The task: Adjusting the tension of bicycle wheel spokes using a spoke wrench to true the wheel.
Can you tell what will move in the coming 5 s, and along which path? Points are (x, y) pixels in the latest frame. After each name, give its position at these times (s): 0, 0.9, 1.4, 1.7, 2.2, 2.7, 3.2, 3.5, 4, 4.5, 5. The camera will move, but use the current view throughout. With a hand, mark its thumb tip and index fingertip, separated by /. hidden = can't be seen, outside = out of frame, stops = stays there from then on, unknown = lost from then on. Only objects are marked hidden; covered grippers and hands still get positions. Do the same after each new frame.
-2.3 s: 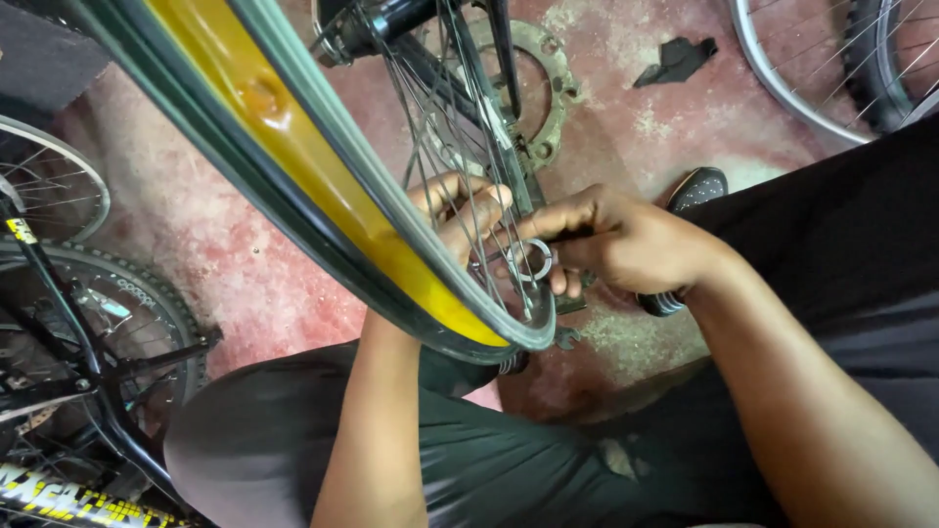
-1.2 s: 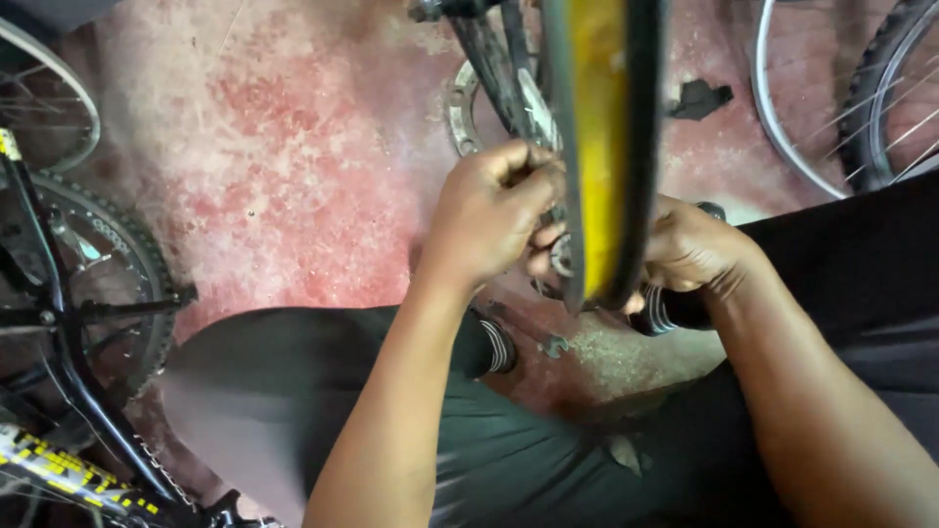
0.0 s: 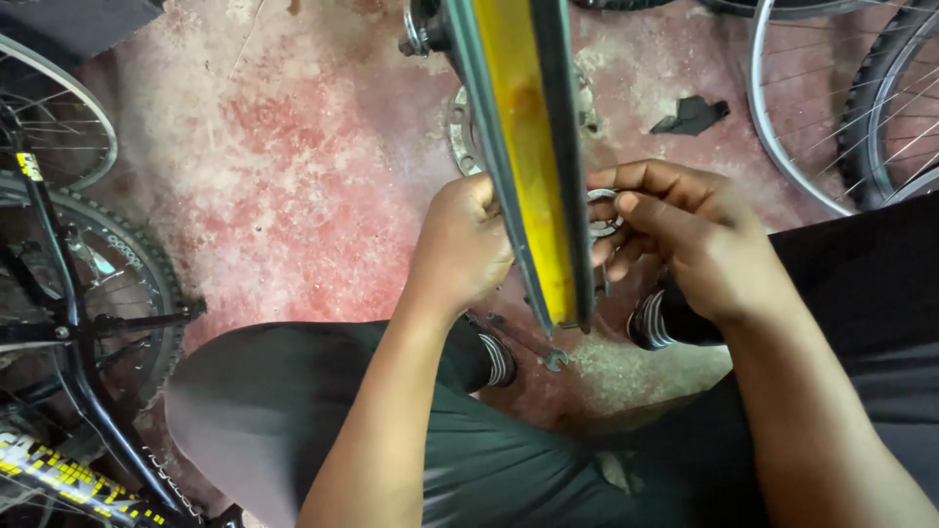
bicycle wheel with yellow rim tape: (525, 154) (485, 164) (464, 169) (451, 168) (423, 165) (413, 166) (438, 145) (445, 144) (473, 158) (473, 162) (490, 159)
round silver spoke wrench: (600, 213) (605, 224) (582, 233) (570, 241) (552, 267) (555, 278) (561, 279) (559, 282) (556, 267) (558, 261) (559, 253)
left hand: (534, 219)/(537, 212) (533, 220)/(535, 217) (534, 218)/(536, 220) (534, 221)/(536, 223) (532, 207)/(532, 211) (528, 206)/(528, 211) (540, 205)/(539, 212) (552, 213)/(548, 220) (516, 218)/(523, 222) (478, 208)/(483, 211) (461, 219)/(467, 221)
right hand: (624, 203)/(590, 187) (663, 217)/(596, 186) (579, 239)/(579, 226) (575, 250)/(582, 238) (562, 270)/(556, 255) (577, 278)/(549, 262) (574, 293)/(553, 264) (573, 296)/(553, 267) (556, 294)/(543, 257) (552, 276)/(542, 255) (557, 276)/(550, 253)

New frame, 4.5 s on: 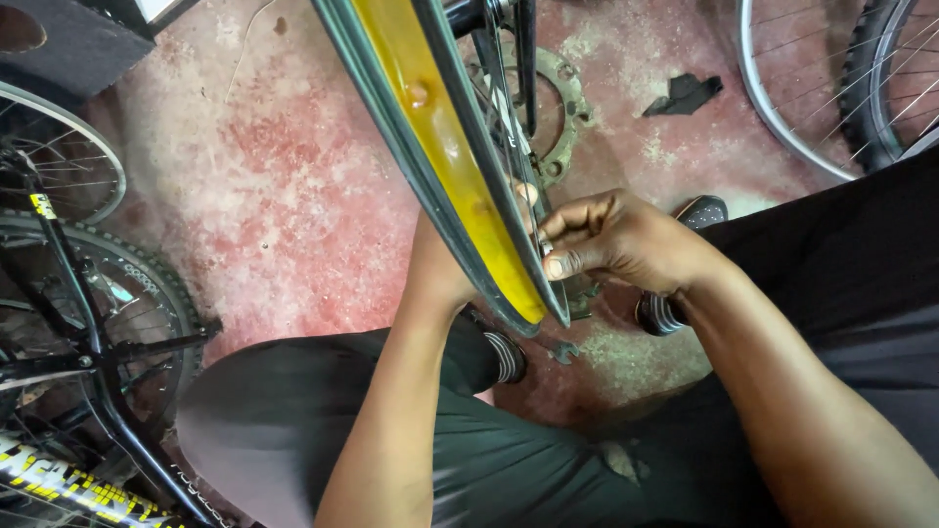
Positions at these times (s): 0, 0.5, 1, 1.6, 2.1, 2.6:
bicycle wheel with yellow rim tape: (459, 158) (478, 154) (468, 152) (459, 161) (434, 173) (442, 177)
round silver spoke wrench: (546, 251) (547, 242) (542, 242) (545, 240) (578, 168) (580, 167)
left hand: (468, 203)/(473, 206) (454, 216)/(461, 218) stops
right hand: (540, 266)/(530, 246) (546, 265)/(538, 244) (544, 259)/(531, 240) (548, 260)/(541, 239) (569, 188)/(579, 153) (567, 185)/(582, 156)

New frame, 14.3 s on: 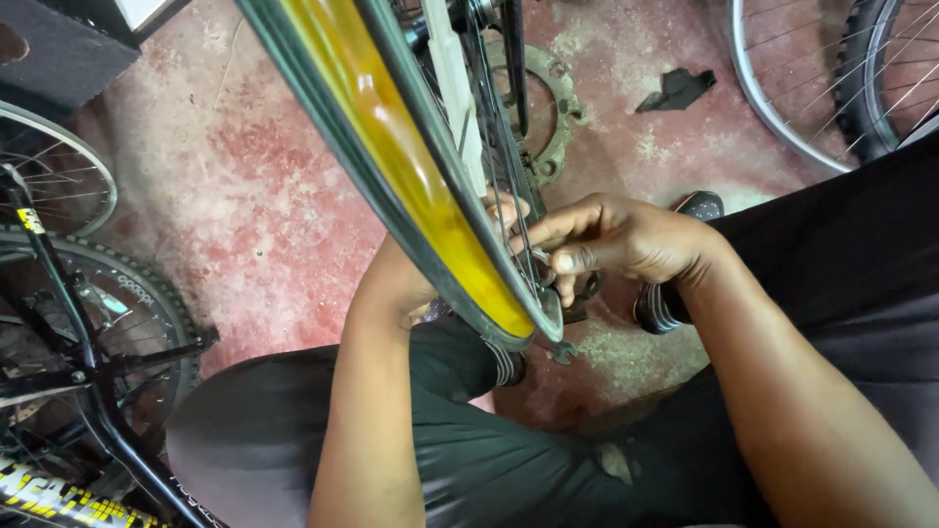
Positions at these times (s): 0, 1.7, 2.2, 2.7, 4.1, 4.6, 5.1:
round silver spoke wrench: (538, 260) (586, 148) (571, 161) (571, 164) (565, 167) stops
right hand: (559, 269)/(526, 252) (568, 166)/(578, 136) (557, 178)/(566, 152) (553, 181)/(563, 157) (551, 185)/(561, 158) (552, 191)/(559, 161) (549, 196)/(558, 165)

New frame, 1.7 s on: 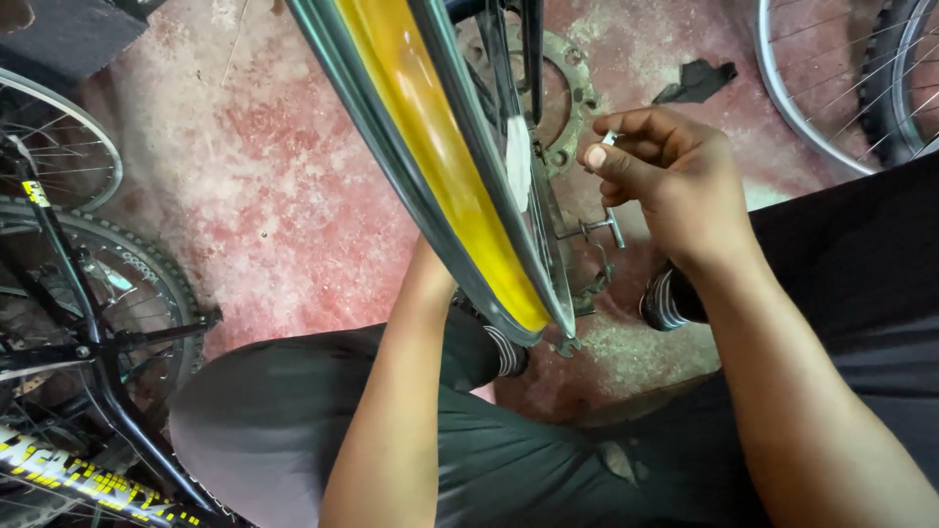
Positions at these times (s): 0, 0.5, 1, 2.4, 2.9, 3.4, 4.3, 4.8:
bicycle wheel with yellow rim tape: hidden hidden (467, 164) (471, 162) (464, 162) (469, 162) (472, 156) (490, 150)
round silver spoke wrench: (607, 141) (591, 153) (591, 156) (585, 160) (584, 163) (582, 165) (581, 162) (588, 148)
right hand: (588, 158)/(599, 128) (576, 171)/(586, 144) (572, 173)/(583, 149) (569, 178)/(580, 150) (570, 184)/(578, 154) (567, 189)/(577, 157) (568, 181)/(575, 153) (573, 169)/(583, 141)

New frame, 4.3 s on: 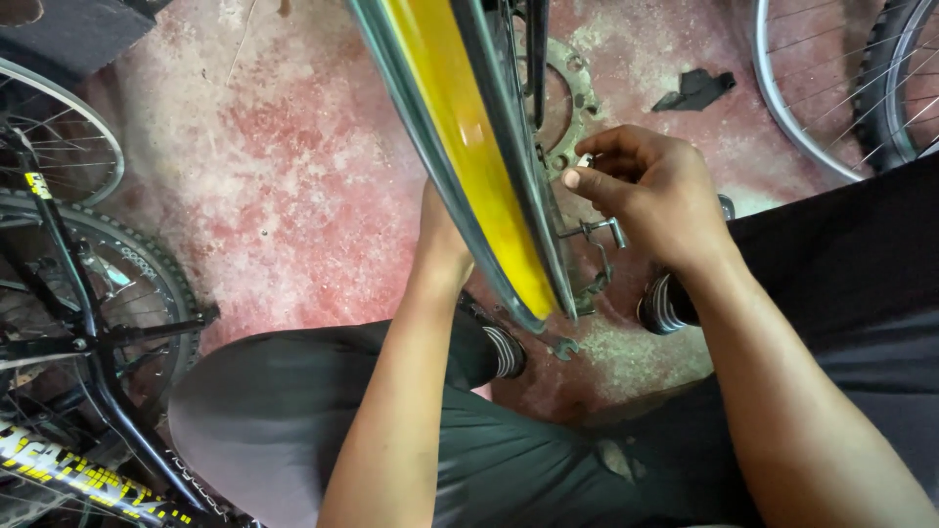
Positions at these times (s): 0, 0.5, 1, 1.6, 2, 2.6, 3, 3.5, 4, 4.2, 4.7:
bicycle wheel with yellow rim tape: (478, 154) (498, 146) (519, 137) (544, 133) (570, 128) (580, 127) (581, 125) (582, 125) (583, 124) (592, 118) (592, 99)
left hand: (452, 141)/(490, 160) (347, 122)/(425, 155) (460, 149)/(476, 157) (470, 156)/(484, 162) (481, 157)/(495, 165) (489, 161)/(496, 161) (493, 161)/(501, 159) (497, 161)/(502, 161) (497, 163)/(501, 163) (487, 195)/(501, 190) (496, 225)/(494, 217)
right hand: (571, 181)/(578, 154) (576, 169)/(587, 143) (581, 168)/(588, 145) (586, 165)/(587, 146) (604, 168)/(600, 150) (592, 161)/(609, 166) (590, 164)/(614, 171) (589, 168)/(613, 169) (582, 175)/(604, 159) (583, 173)/(605, 158) (623, 187)/(617, 160)

